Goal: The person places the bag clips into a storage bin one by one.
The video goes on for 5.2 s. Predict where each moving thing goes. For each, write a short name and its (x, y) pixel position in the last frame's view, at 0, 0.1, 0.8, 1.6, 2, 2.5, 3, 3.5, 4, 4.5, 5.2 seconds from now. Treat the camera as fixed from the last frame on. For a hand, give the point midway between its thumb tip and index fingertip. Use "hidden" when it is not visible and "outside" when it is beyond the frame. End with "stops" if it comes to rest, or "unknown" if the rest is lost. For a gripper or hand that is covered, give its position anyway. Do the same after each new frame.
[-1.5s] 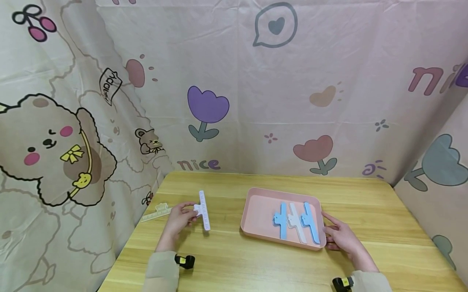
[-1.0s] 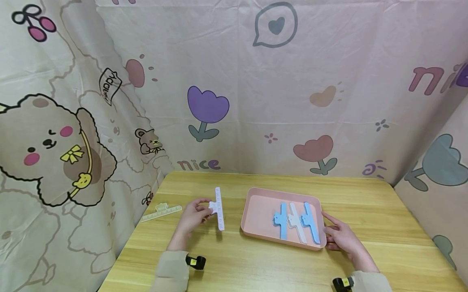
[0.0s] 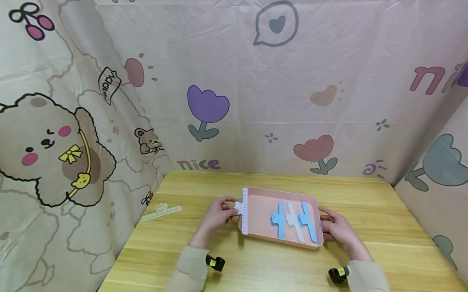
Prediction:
lavender bag clip: (244, 211) (246, 211) (255, 208) (261, 214) (265, 216) stops
left hand: (232, 207) (235, 208) (246, 206) (254, 211) (256, 213) (251, 211) (232, 203) (198, 204) (168, 207) (150, 206) (155, 212)

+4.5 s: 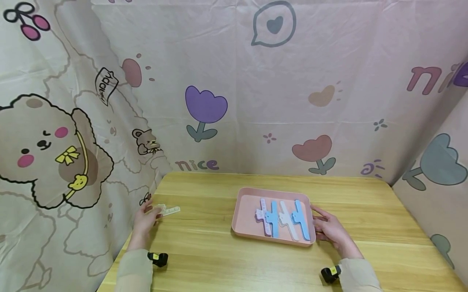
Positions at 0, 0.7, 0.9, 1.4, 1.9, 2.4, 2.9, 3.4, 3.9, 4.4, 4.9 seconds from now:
cream bag clip: (161, 213) (167, 213) (173, 216) (185, 223) (187, 224) (194, 229) (203, 221) (218, 210) (236, 208) (246, 210) (248, 213)
left hand: (148, 207) (153, 213) (157, 216) (173, 220) (178, 221) (185, 224) (192, 219) (207, 209) (226, 206) (236, 208) (239, 210)

